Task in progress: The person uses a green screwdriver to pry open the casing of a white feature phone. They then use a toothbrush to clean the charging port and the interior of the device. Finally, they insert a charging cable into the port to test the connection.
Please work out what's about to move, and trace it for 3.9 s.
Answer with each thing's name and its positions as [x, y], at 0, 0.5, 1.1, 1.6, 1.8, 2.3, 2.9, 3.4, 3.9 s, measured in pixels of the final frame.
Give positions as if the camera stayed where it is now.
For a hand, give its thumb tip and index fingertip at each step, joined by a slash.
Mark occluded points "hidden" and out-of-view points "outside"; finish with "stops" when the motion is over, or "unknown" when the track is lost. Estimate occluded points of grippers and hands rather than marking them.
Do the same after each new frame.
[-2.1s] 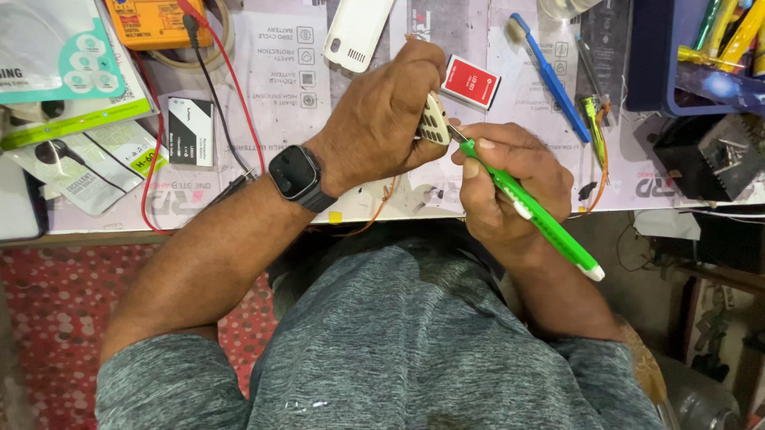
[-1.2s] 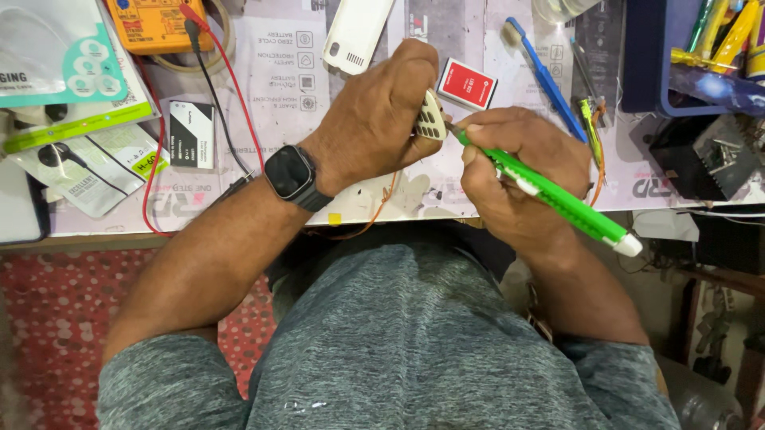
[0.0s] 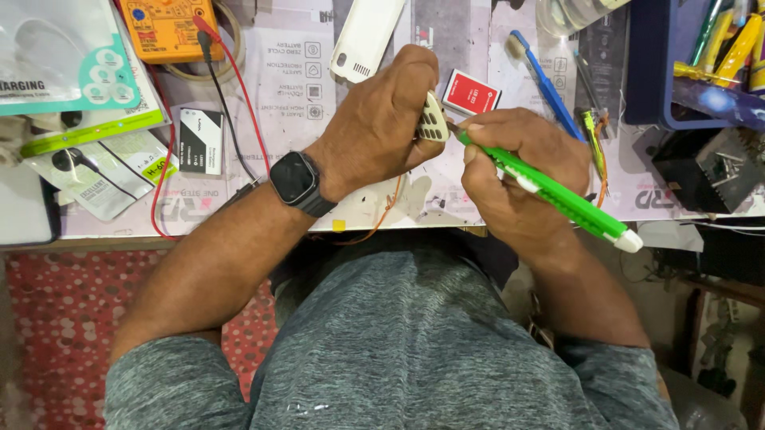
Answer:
green pen-shaped pry tool: [545, 186] [522, 198] [546, 181] [526, 192] [543, 186] [534, 185] [549, 180] [533, 186] [556, 179]
left hand: [436, 136]/[430, 82] [439, 132]/[429, 79] [434, 136]/[426, 74] [443, 140]/[427, 74] [437, 132]/[431, 78] [444, 139]/[430, 77] [439, 137]/[431, 75] [449, 137]/[428, 72] [442, 133]/[447, 73]

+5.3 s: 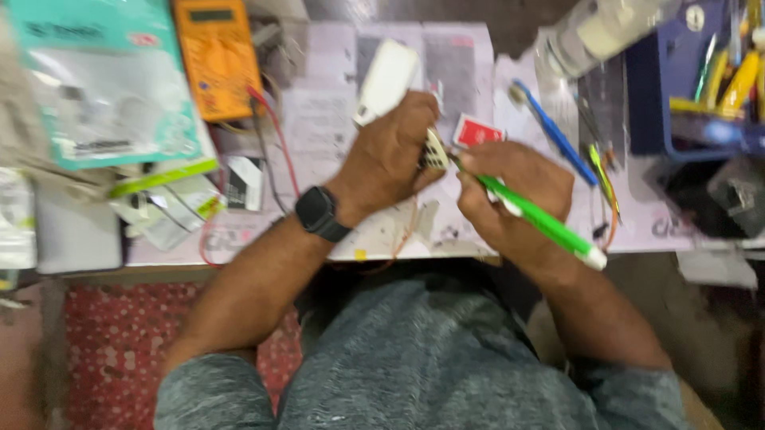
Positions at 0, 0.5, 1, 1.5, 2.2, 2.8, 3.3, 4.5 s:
white feature phone: [434, 150] [425, 153] [426, 156] [423, 155] [423, 152] [420, 152] [412, 148] [369, 145]
green pen-shaped pry tool: [528, 211] [521, 213] [519, 209] [508, 221] [518, 222] [515, 226] [568, 229] [548, 156]
left hand: [444, 163]/[435, 115] [439, 165]/[423, 124] [437, 162]/[423, 126] [442, 163]/[419, 123] [442, 163]/[422, 125] [448, 157]/[418, 128] [437, 150]/[409, 126] [406, 177]/[404, 162]
right hand: [466, 174]/[475, 162] [460, 176]/[465, 164] [454, 177]/[461, 164] [455, 175]/[464, 168] [458, 179]/[477, 169] [451, 180]/[466, 173] [483, 189]/[492, 170] [504, 221]/[508, 205]

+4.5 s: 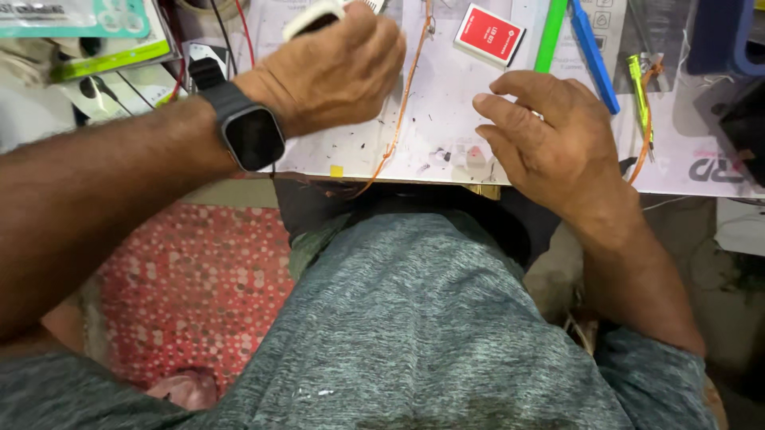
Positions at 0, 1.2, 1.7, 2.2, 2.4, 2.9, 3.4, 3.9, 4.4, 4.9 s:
white feature phone: [318, 19] hidden hidden hidden [250, 29] [327, 68] [335, 63] [376, 45] [406, 62] outside
right hand: [475, 126]/[477, 98] [460, 93]/[463, 59] [423, 96]/[423, 74] [336, 75]/[321, 62] [359, 56]/[345, 27] [362, 99]/[358, 68] [375, 98]/[370, 53] [401, 69]/[396, 17] [433, 72]/[429, 36] outside

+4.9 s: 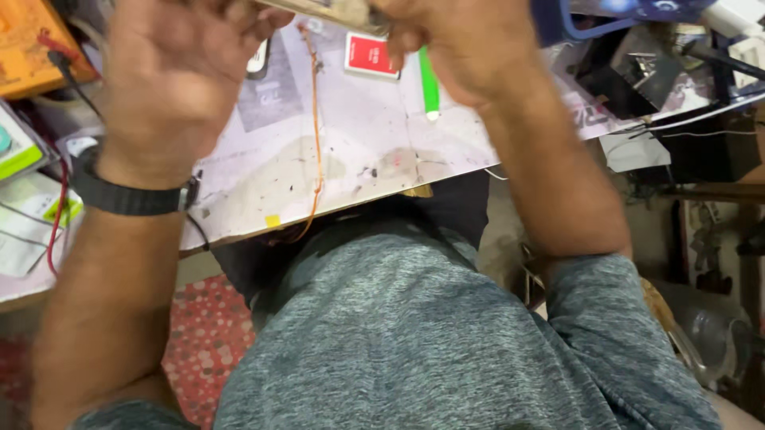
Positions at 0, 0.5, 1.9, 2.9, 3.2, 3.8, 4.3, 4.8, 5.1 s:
white feature phone: [335, 10] [249, 29] [166, 26] [232, 21] [240, 25] [248, 35] [256, 60] [239, 39] [237, 38]
thin orange wire with connector: [317, 131] [317, 131] [306, 128] [346, 130] [337, 133] [339, 141] [352, 127] [341, 146] [332, 142]
left hand: [222, 26]/[235, 22] outside outside/[204, 8] [284, 52]/[266, 2] [292, 48]/[278, 13] [287, 50]/[277, 21] [296, 62]/[283, 39] [290, 55]/[281, 27] [285, 56]/[277, 26]
right hand: outside/[371, 2] [468, 39]/[469, 25] [302, 68]/[312, 63] [358, 54]/[341, 44] [344, 62]/[329, 48] [324, 40]/[317, 48] [347, 45]/[341, 55] [309, 63]/[306, 67] [307, 62]/[305, 53]

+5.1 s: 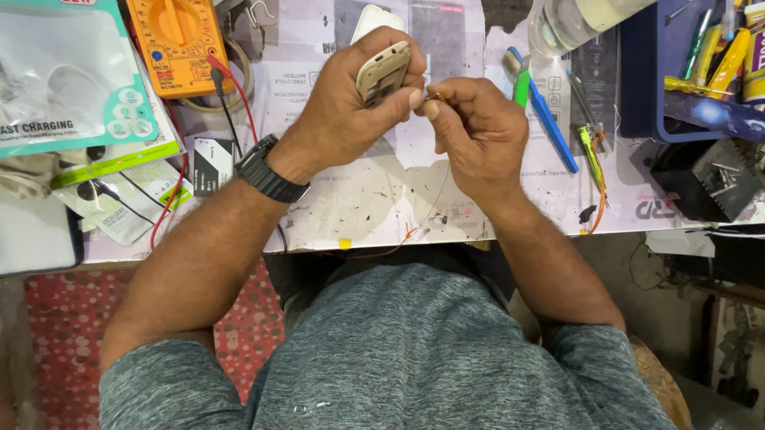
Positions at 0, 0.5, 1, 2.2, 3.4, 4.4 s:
white feature phone: [384, 74] [386, 73] [392, 78] [392, 98] [395, 101] [397, 102]
left hand: [419, 97]/[421, 71] [420, 100]/[421, 79] [422, 106]/[423, 88] [412, 95]/[411, 67] [415, 108]/[413, 70] [422, 110]/[418, 74]

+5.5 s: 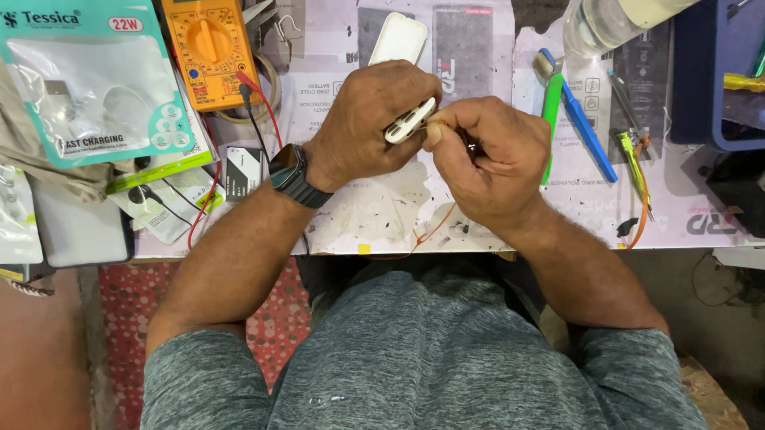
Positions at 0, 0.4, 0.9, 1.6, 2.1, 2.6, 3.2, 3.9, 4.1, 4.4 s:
white feature phone: [410, 121] [412, 117] [411, 115] [413, 110] [411, 114] [412, 108] stops
left hand: [436, 128]/[437, 94] [437, 119]/[440, 87] [443, 103]/[431, 84] [446, 106]/[431, 86] [437, 116]/[431, 87] [441, 109]/[431, 86] [442, 99]/[427, 80] [439, 104]/[426, 81] stops

